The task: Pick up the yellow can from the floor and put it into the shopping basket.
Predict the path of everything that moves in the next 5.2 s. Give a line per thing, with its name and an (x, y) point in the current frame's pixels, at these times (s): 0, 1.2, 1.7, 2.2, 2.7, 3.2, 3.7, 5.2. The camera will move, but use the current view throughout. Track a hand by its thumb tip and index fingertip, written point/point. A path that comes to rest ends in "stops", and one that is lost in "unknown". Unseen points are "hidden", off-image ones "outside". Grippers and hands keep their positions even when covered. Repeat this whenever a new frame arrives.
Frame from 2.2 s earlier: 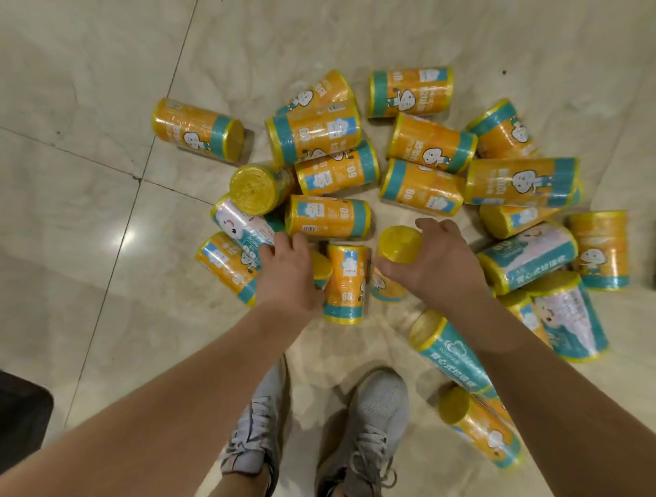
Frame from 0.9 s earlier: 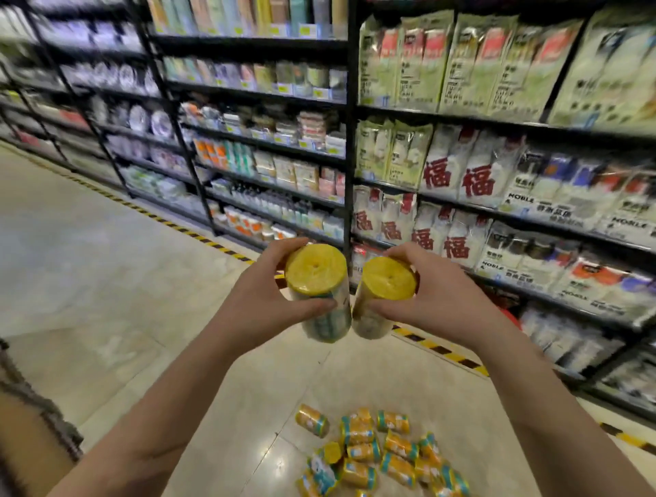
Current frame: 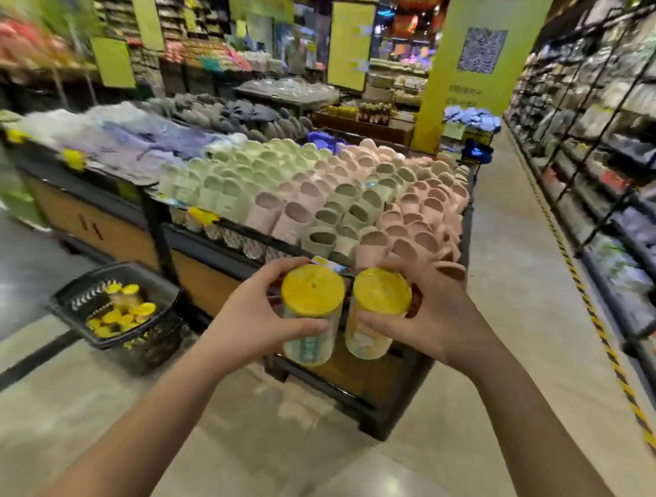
teal and white can with yellow lid: (312, 313) (2, 180) (22, 218) (84, 289) (93, 306) (86, 301) (42, 220) hidden
orange can with yellow lid: (376, 312) (40, 172) (53, 207) (100, 282) (104, 298) (100, 297) (53, 217) hidden
left hand: (331, 332)/(313, 259) (21, 187)/outside (30, 221)/(23, 208) (83, 292)/(78, 282) (83, 310)/(84, 298) (80, 306)/(82, 298) (53, 211)/(57, 195) (107, 318)/(156, 309)
right hand: (361, 320)/(373, 267) (36, 183)/(38, 166) (45, 211)/(48, 199) (97, 283)/(96, 272) (104, 299)/(97, 289) (101, 299)/(99, 293) (63, 206)/(61, 191) (95, 332)/(141, 319)

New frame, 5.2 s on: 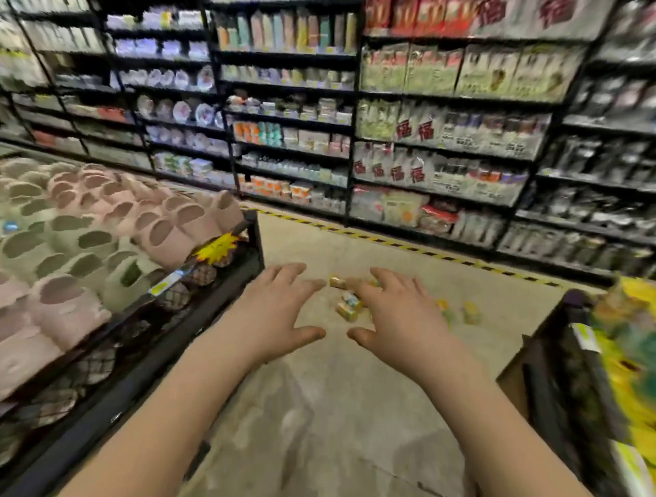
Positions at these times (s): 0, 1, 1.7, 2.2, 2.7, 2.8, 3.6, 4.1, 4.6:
orange can with yellow lid: hidden (361, 280) (361, 280) (361, 280) (362, 278) (363, 268) (374, 115) (353, 120) (318, 174)
orange can with yellow lid: hidden (378, 311) (378, 311) (378, 311) (381, 300) (384, 287) (389, 123) (370, 111) (328, 156)
left hand: (329, 326)/(331, 271) (374, 203)/(378, 192) (375, 240)/(375, 235) (363, 289)/(364, 280) (361, 283)/(359, 276) (363, 273)/(361, 266) (377, 116)/(376, 105) (358, 120)/(347, 111) (319, 170)/(297, 160)
right hand: (345, 324)/(346, 269) (396, 195)/(399, 185) (396, 239)/(396, 236) (373, 299)/(383, 301) (377, 296)/(386, 296) (380, 284)/(389, 283) (386, 126)/(388, 114) (366, 120)/(358, 104) (328, 163)/(305, 145)

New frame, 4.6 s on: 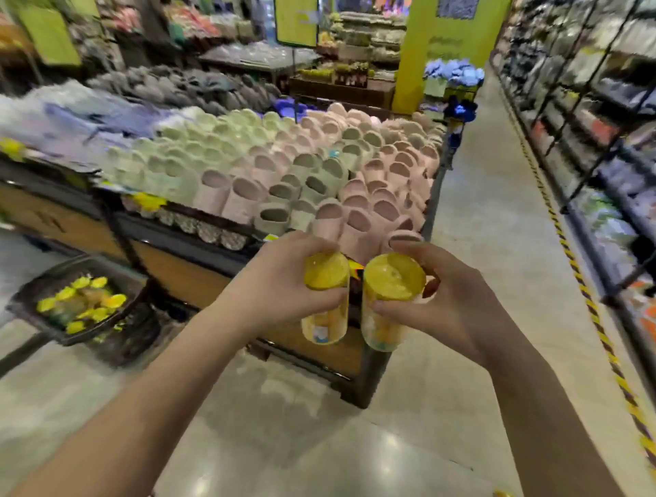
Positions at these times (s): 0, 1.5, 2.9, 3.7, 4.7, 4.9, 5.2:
orange can with yellow lid: (325, 295) outside (55, 309) (23, 278) hidden hidden hidden
orange can with yellow lid: (390, 300) outside (66, 297) (35, 272) hidden hidden hidden
left hand: (344, 295)/(344, 249) outside (51, 315)/(55, 308) (24, 278)/(24, 268) (16, 140)/(34, 119) (45, 156)/(72, 136) (71, 217)/(110, 198)
right hand: (376, 309)/(390, 246) outside (72, 304)/(65, 295) (49, 272)/(44, 264) (26, 142)/(37, 119) (47, 153)/(68, 132) (72, 215)/(106, 194)

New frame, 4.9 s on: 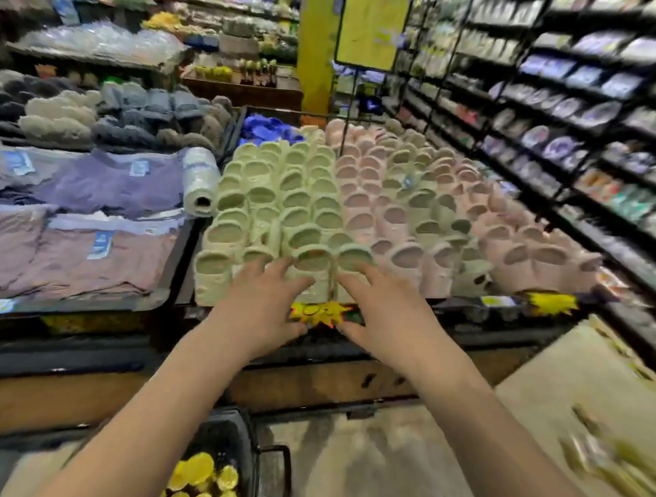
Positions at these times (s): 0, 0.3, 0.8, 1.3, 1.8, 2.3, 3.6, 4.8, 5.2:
left hand: (326, 325)/(331, 272) (595, 406)/(608, 353) outside outside outside outside outside outside outside
right hand: (348, 320)/(349, 270) (640, 405)/(651, 353) outside outside outside outside outside outside outside

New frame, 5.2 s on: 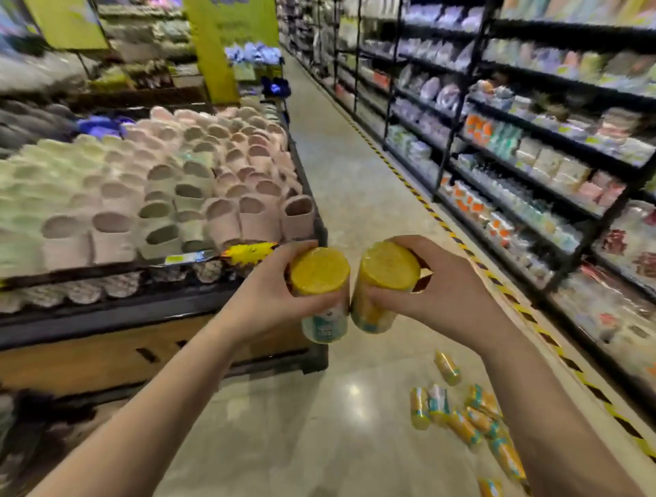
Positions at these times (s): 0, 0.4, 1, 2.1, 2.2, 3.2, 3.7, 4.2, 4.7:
teal and white can with yellow lid: (322, 293) outside outside outside outside outside outside outside hidden
orange can with yellow lid: (382, 286) outside outside outside outside outside outside outside hidden
left hand: (324, 299)/(307, 246) outside outside outside outside outside outside outside outside
right hand: (353, 295)/(365, 246) outside outside outside outside outside outside outside outside

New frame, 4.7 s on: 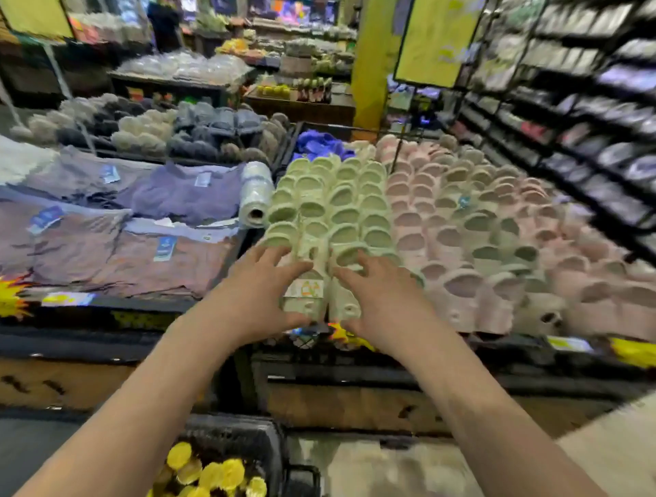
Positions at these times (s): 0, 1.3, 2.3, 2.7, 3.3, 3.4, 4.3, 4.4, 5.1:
left hand: (316, 322)/(315, 260) outside outside outside outside outside outside outside outside
right hand: (341, 318)/(333, 265) outside outside outside outside outside outside unknown

